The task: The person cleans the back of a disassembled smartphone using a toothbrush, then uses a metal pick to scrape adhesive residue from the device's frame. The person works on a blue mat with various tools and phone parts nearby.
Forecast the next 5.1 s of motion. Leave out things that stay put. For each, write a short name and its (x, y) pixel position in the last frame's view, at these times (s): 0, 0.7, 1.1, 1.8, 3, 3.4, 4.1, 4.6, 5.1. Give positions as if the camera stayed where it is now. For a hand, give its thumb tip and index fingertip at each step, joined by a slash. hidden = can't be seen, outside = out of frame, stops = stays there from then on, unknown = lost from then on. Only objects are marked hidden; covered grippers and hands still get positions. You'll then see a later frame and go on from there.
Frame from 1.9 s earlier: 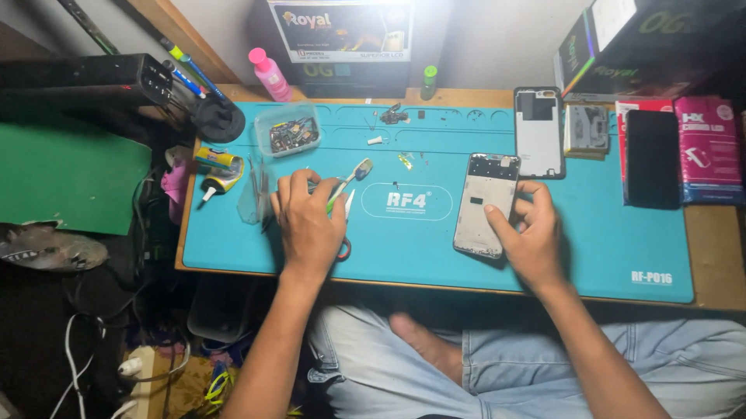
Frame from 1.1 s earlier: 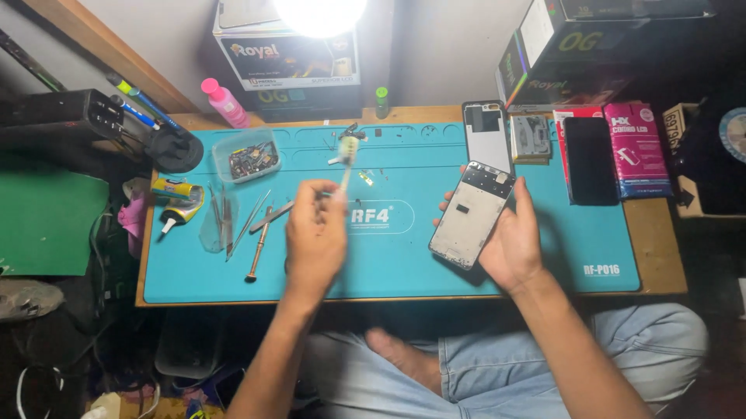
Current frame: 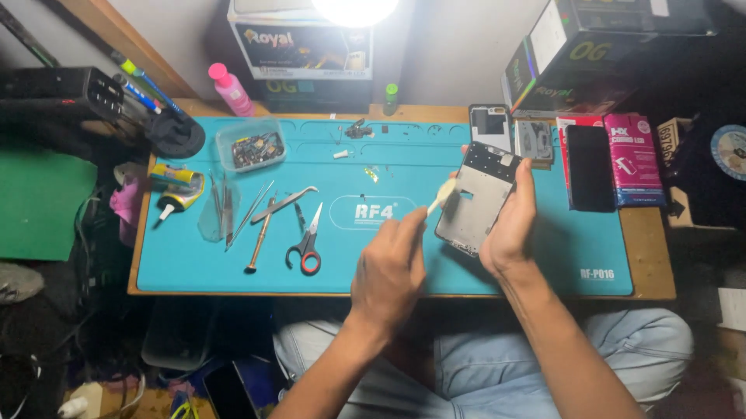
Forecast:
disassembled smartphone frame: (478, 200) (508, 190) (500, 197) (502, 191) (477, 221) (477, 215) (470, 237) (477, 228) (485, 225)
green and white toothbrush: (420, 221) (417, 250) (423, 251) (421, 241) (403, 254) (402, 267) (429, 224) (428, 210) (419, 215)
left hand: (418, 232)/(426, 211) (413, 262)/(425, 244) (420, 268)/(429, 246) (419, 255)/(427, 232) (400, 267)/(408, 251) (400, 283)/(408, 265) (431, 233)/(436, 206) (423, 222)/(437, 200) (421, 223)/(427, 208)
right hand: (528, 159)/(467, 147) (572, 165)/(504, 142) (563, 174)/(499, 145) (564, 173)/(504, 149) (539, 206)/(485, 166) (539, 182)/(472, 168) (501, 182)/(449, 183) (503, 172)/(450, 196) (513, 168)/(455, 193)

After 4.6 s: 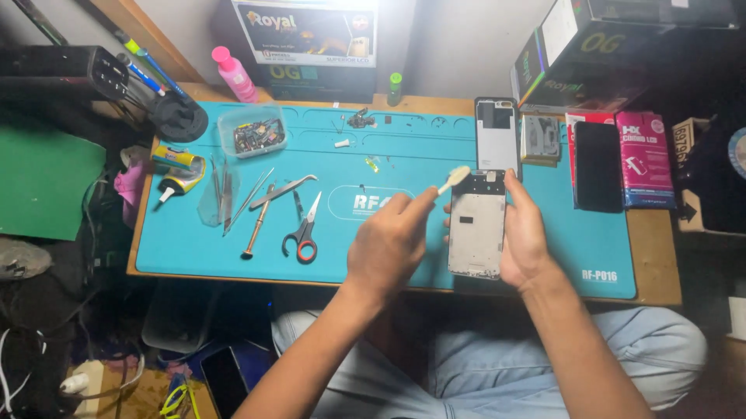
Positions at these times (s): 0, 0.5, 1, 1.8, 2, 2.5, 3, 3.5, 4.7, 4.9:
green and white toothbrush: (428, 203) (419, 206) (417, 192) (398, 197) (395, 188) (380, 194) (384, 193) (377, 186) (417, 207) (415, 207)
left hand: (422, 215)/(437, 193) (419, 215)/(426, 200) (432, 201)/(434, 198) (405, 195)/(398, 210) (444, 189)/(440, 198) (430, 194)/(430, 195) (425, 199)/(434, 193) (418, 204)/(428, 197) (414, 200)/(415, 197) (415, 199)/(414, 199)
right hand: (505, 167)/(451, 190) (516, 163)/(456, 187) (503, 167)/(446, 195) (502, 167)/(445, 198) (494, 170)/(437, 195) (490, 170)/(433, 191) (493, 168)/(436, 188) (491, 174)/(436, 188) (484, 177)/(438, 201) (486, 175)/(439, 204)

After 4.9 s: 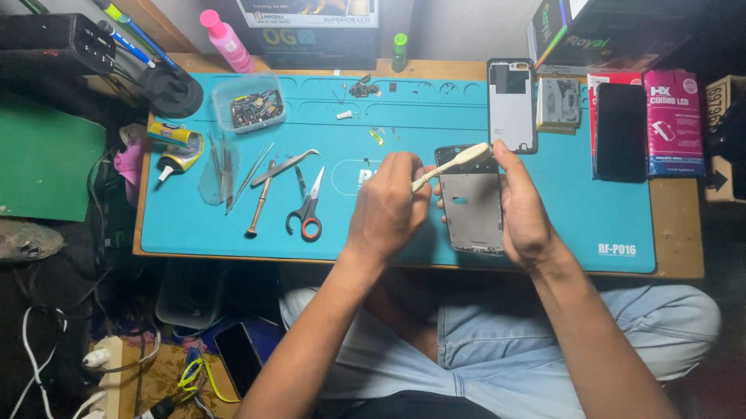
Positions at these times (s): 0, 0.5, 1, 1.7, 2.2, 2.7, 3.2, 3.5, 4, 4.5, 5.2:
disassembled smartphone frame: (472, 200) (477, 193) (485, 195) (543, 145) (543, 151) (524, 164) (504, 175) (503, 178) (499, 175) (492, 178) (491, 178)
green and white toothbrush: (420, 182) (408, 167) (418, 171) (431, 224) (424, 213) (296, 178) (267, 173) (279, 170) (261, 190) stops
curved metal tweezers (pick): (283, 165) (283, 165) (283, 165) (283, 165) (283, 165) (283, 165) (283, 165) (283, 165) (279, 156) (276, 154) (259, 71)
black adhesive strip: (300, 180) (300, 180) (300, 180) (300, 180) (300, 180) (300, 180) (300, 180) (300, 180) (300, 180) (304, 174) (318, 84)
left hand: (420, 174)/(418, 173) (407, 173)/(415, 146) (415, 185)/(433, 148) (427, 241)/(446, 203) (416, 234)/(438, 191) (295, 187)/(302, 166) (274, 176)/(269, 151) (289, 168)/(288, 150) (290, 159)/(285, 157) (286, 161)/(289, 150) (287, 83)/(286, 96)
right hand: (496, 146)/(445, 178) (512, 135)/(445, 157) (519, 136)/(457, 157) (631, 116)/(538, 82) (627, 129)/(547, 89) (597, 134)/(520, 120) (511, 157)/(497, 146) (508, 160)/(501, 149) (503, 163)/(507, 149) (493, 163)/(502, 144) (491, 164)/(501, 144)

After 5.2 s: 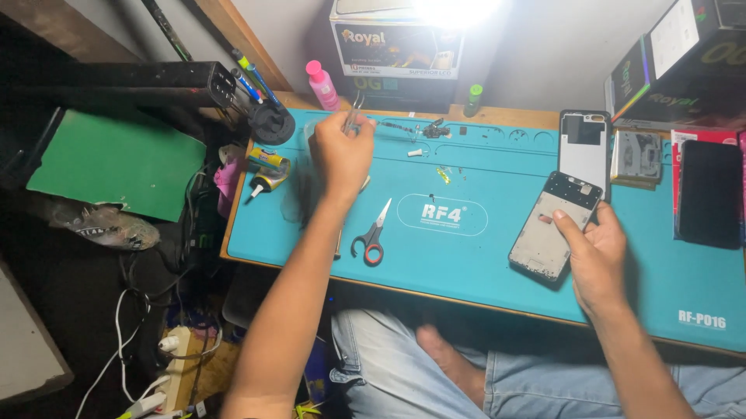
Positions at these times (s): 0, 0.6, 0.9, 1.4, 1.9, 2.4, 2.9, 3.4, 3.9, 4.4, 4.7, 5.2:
disassembled smartphone frame: (556, 226) (554, 227) (554, 227) (553, 227) (553, 227) (552, 229) (527, 245) (524, 240) stops
curved metal tweezers (pick): (352, 116) (340, 156) (326, 164) (318, 145) (319, 132) (366, 146) (474, 219) (480, 211) (485, 209) (489, 204) stops
clear plastic tub of small parts: (315, 133) (315, 133) (315, 133) (325, 122) stops
black adhesive strip: (396, 127) (373, 172) (364, 173) (355, 161) (367, 140) (385, 121) stops
left hand: (368, 124)/(366, 135) (355, 159)/(349, 152) (344, 164)/(337, 164) (331, 148)/(328, 150) (335, 133)/(334, 136) (378, 134)/(371, 132) (481, 216)/(479, 218) (482, 212)/(483, 207) (489, 209)/(487, 215) (491, 204)/(488, 208) stops
right hand: (557, 213)/(570, 194) (555, 212)/(568, 191) (555, 214)/(567, 193) (555, 213)/(568, 193) (554, 213)/(567, 191) (555, 209)/(567, 196) (518, 223)/(532, 197) (525, 217)/(541, 204) (524, 218)/(532, 194) (524, 219)/(533, 194) (525, 217)/(538, 193) (524, 217)/(539, 191)

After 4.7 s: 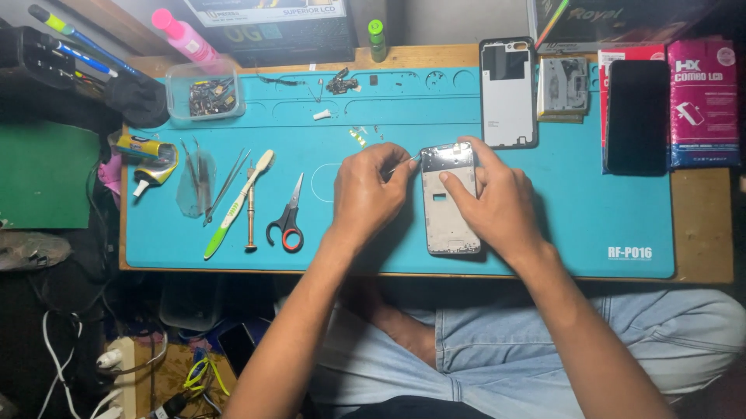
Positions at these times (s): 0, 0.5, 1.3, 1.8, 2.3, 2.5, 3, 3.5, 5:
curved metal tweezers (pick): (397, 168) (397, 168) (397, 167) (405, 163) (412, 160) (411, 160) (402, 162) (393, 160) (394, 157)

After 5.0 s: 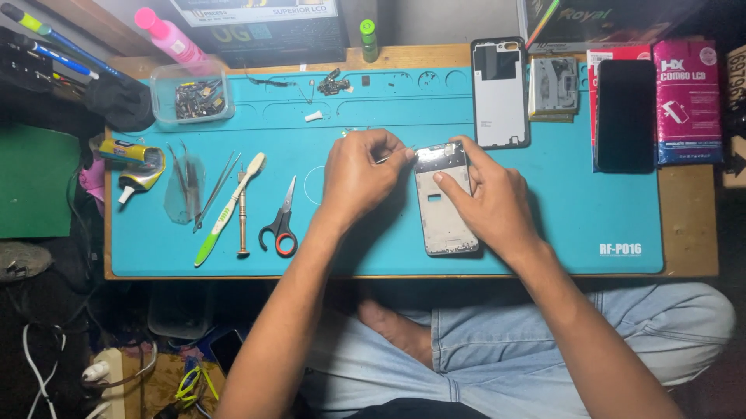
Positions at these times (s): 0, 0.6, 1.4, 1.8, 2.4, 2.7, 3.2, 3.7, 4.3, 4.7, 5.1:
curved metal tweezers (pick): (388, 158) (384, 160) (394, 156) (372, 163) (369, 194) (372, 189) (367, 197) stops
left hand: (405, 155)/(405, 157) (402, 158)/(402, 162) (411, 155)/(408, 158) (388, 158)/(386, 160) (378, 195)/(375, 195) (382, 188)/(380, 191) (378, 196)/(378, 195) stops
right hand: (442, 176)/(453, 143) (439, 176)/(452, 142) (439, 175)/(452, 142) (434, 185)/(433, 135) (428, 183)/(413, 147) stops

